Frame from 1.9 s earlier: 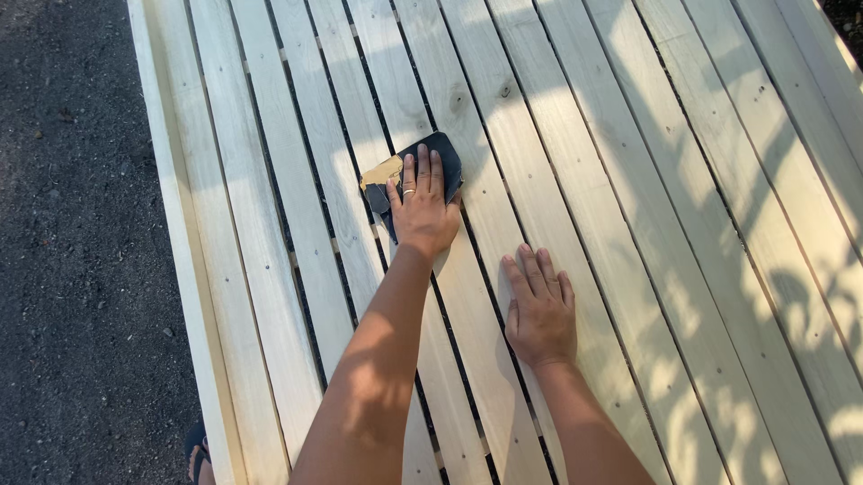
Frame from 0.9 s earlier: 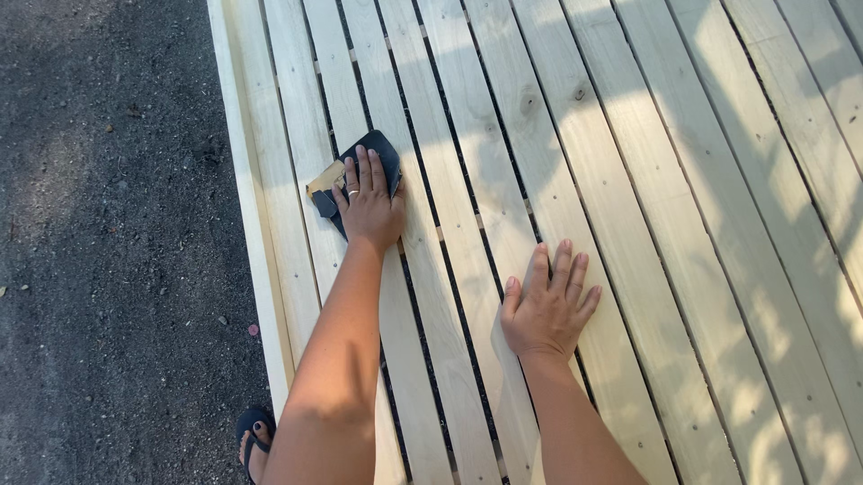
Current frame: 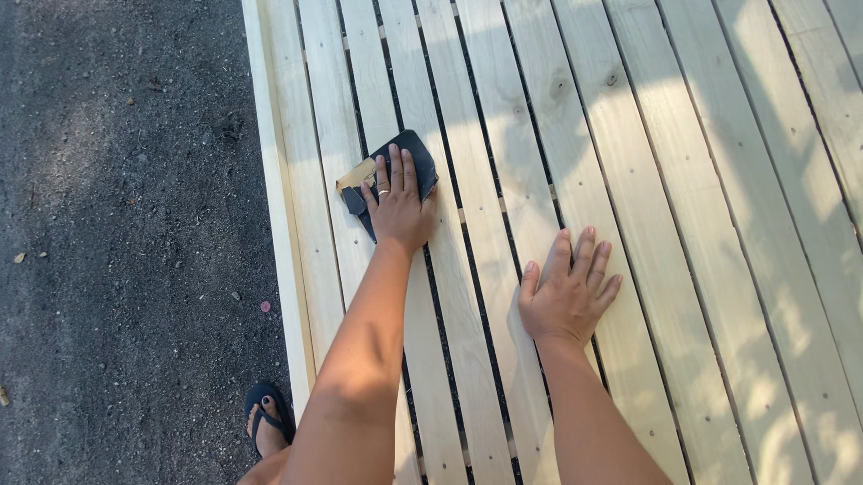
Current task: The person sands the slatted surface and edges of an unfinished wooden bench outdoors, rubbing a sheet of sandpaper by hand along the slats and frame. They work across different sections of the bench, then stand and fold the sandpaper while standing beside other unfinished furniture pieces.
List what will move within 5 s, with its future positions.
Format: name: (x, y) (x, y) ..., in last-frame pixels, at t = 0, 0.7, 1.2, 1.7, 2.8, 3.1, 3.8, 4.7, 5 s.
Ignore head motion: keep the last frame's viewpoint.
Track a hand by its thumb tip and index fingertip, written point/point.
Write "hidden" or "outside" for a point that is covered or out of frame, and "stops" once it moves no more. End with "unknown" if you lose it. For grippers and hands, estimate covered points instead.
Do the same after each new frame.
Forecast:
folded black sandpaper sheet: (388, 179) (435, 238) (434, 309) (335, 195) (378, 271) (441, 354) (452, 400) (449, 399) (415, 221)
left hand: (434, 187)/(403, 151) (477, 262)/(454, 211) (477, 333)/(451, 279) (381, 197)/(344, 164) (425, 288)/(390, 246) (485, 378)/(460, 326) (508, 425)/(480, 364) (496, 428)/(487, 371) (460, 235)/(449, 194)

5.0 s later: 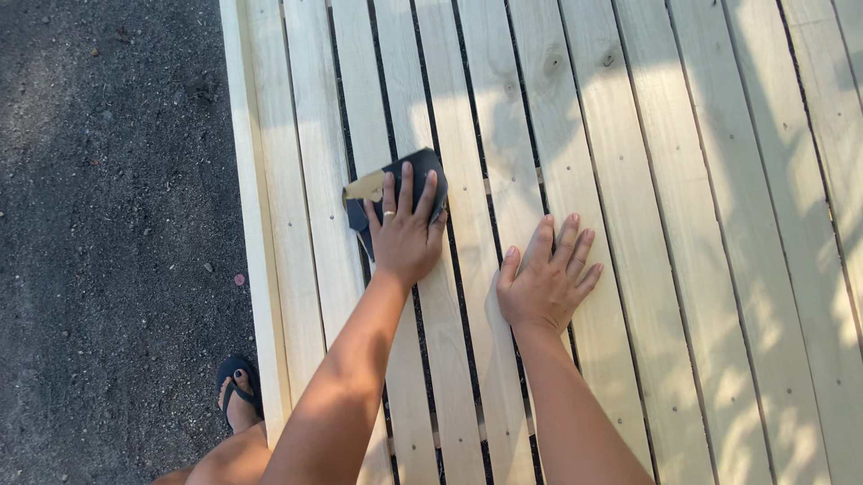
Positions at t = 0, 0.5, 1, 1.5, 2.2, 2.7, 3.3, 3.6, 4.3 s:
folded black sandpaper sheet: (396, 198) (432, 354) (407, 172) (439, 247) (412, 356) (389, 180) (390, 162) (418, 253) (521, 378)
left hand: (442, 215)/(433, 171) (484, 372)/(464, 320) (461, 181)/(438, 138) (491, 267)/(475, 219) (458, 381)/(449, 329) (435, 197)/(424, 156) (440, 176)/(427, 134) (464, 282)/(455, 229) (472, 341)/(507, 349)
right hand: (515, 254)/(552, 219) (522, 248)/(559, 213) (524, 249)/(561, 212) (524, 249)/(562, 214) (523, 250)/(561, 215) (521, 251)/(557, 215) (518, 252)/(555, 217) (517, 249)/(554, 215) (630, 456)/(556, 360)

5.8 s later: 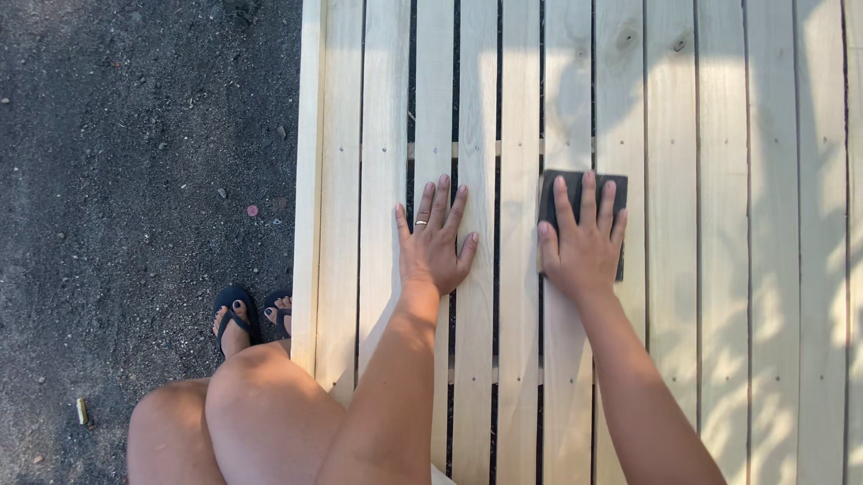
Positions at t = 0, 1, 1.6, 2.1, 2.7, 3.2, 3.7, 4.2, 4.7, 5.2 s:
folded black sandpaper sheet: (583, 225) (577, 178) (578, 251) (573, 126) (579, 195) (586, 134) (586, 100) (582, 109) (584, 343) (602, 116)
left hand: (473, 234)/(461, 186) (471, 236)/(460, 186) (471, 239)/(460, 190) (473, 240)/(462, 190) (478, 211)/(462, 166) stops
right hand: (544, 227)/(560, 180) (538, 181)/(556, 132) (539, 257)/(553, 212) (538, 124)/(550, 80) (548, 197)/(557, 155) (550, 137)/(560, 86) (551, 109)/(558, 62) (552, 112)/(558, 63) (554, 337)/(560, 293) (568, 102)/(589, 56)

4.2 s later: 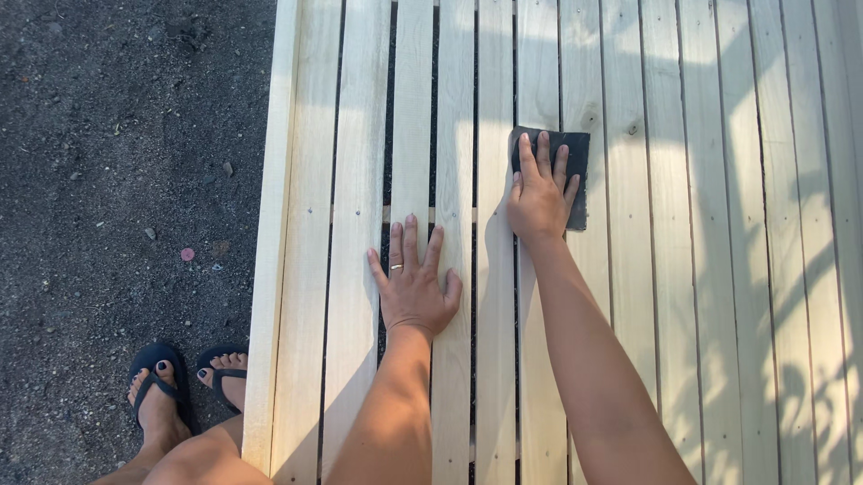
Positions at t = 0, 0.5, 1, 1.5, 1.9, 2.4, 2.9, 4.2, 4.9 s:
folded black sandpaper sheet: (549, 178) (553, 409) (564, 186) outside (607, 262) outside (608, 276) (634, 403) (631, 392)
left hand: (452, 277)/(437, 227) (448, 275)/(435, 227) (446, 276)/(433, 227) (510, 306)/(506, 260) (534, 320)/(528, 270) (532, 314)/(529, 266) (532, 318)/(527, 270) stops
right hand: (521, 178)/(526, 134) (525, 402)/(531, 357) (536, 171)/(555, 131) outside/(565, 449) (585, 248)/(606, 211) outside/(599, 464) (586, 265)/(606, 226) (644, 377)/(682, 347) (605, 390)/(635, 357)

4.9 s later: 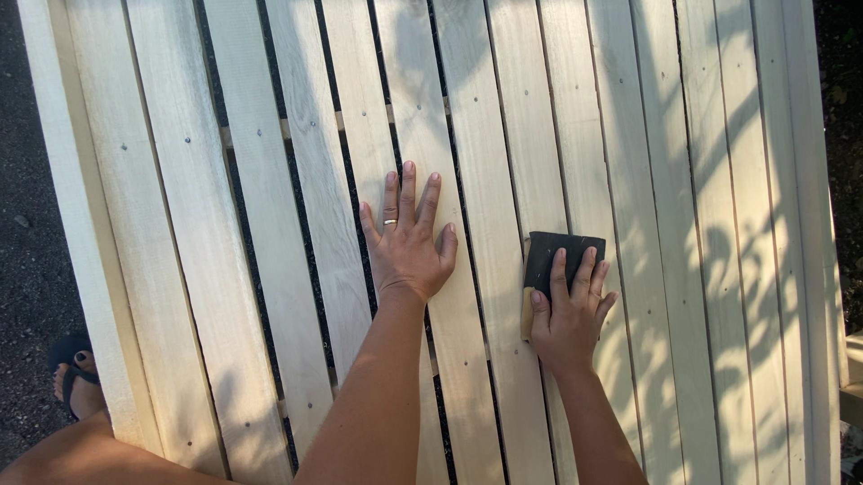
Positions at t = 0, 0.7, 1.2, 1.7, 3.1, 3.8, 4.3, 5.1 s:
folded black sandpaper sheet: (564, 287) (563, 282) (565, 272) (560, 232) (552, 189) (555, 270) (555, 270) (543, 248)
left hand: (448, 229)/(433, 175) (447, 230)/(435, 176) (449, 230)/(436, 175) (447, 230)/(434, 174) (447, 230)/(434, 175) (433, 224)/(420, 172) (477, 139)/(468, 103) (565, 269)/(570, 209)
right hand: (532, 289)/(558, 250) (532, 289)/(570, 244) (531, 282)/(565, 234) (521, 236)/(556, 181) (514, 198)/(546, 146) (630, 290)/(661, 262) (618, 280)/(654, 253) (609, 293)/(648, 262)

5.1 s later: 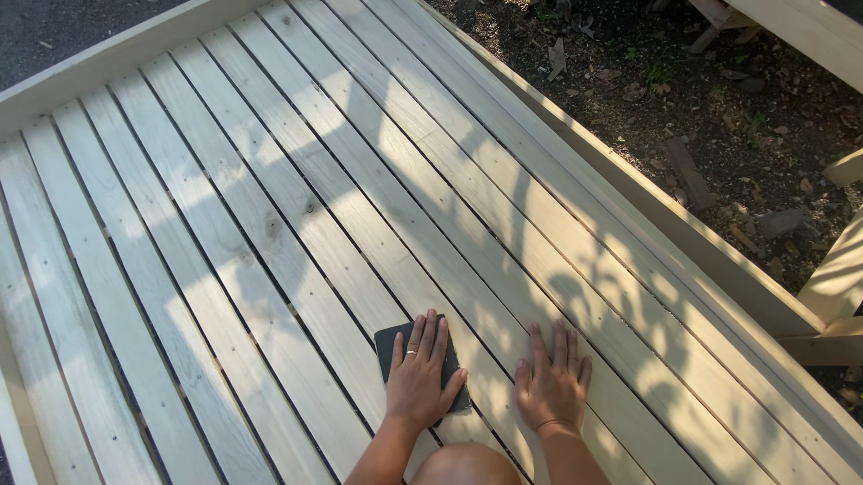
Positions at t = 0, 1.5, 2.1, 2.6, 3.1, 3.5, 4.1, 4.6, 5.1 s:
folded black sandpaper sheet: (422, 369) (293, 211) (379, 259) (376, 284) (350, 218) (398, 283) (307, 189) (413, 366) (372, 210)
left hand: (462, 372)/(438, 322) (318, 196)/(297, 170) (404, 262)/(401, 225) (401, 288)/(393, 250) (373, 218)/(362, 184) (424, 292)/(420, 251) (330, 183)/(312, 155) (437, 382)/(438, 336) (397, 215)/(386, 181)
right hand: (524, 367)/(535, 325) (487, 301)/(510, 274) stops

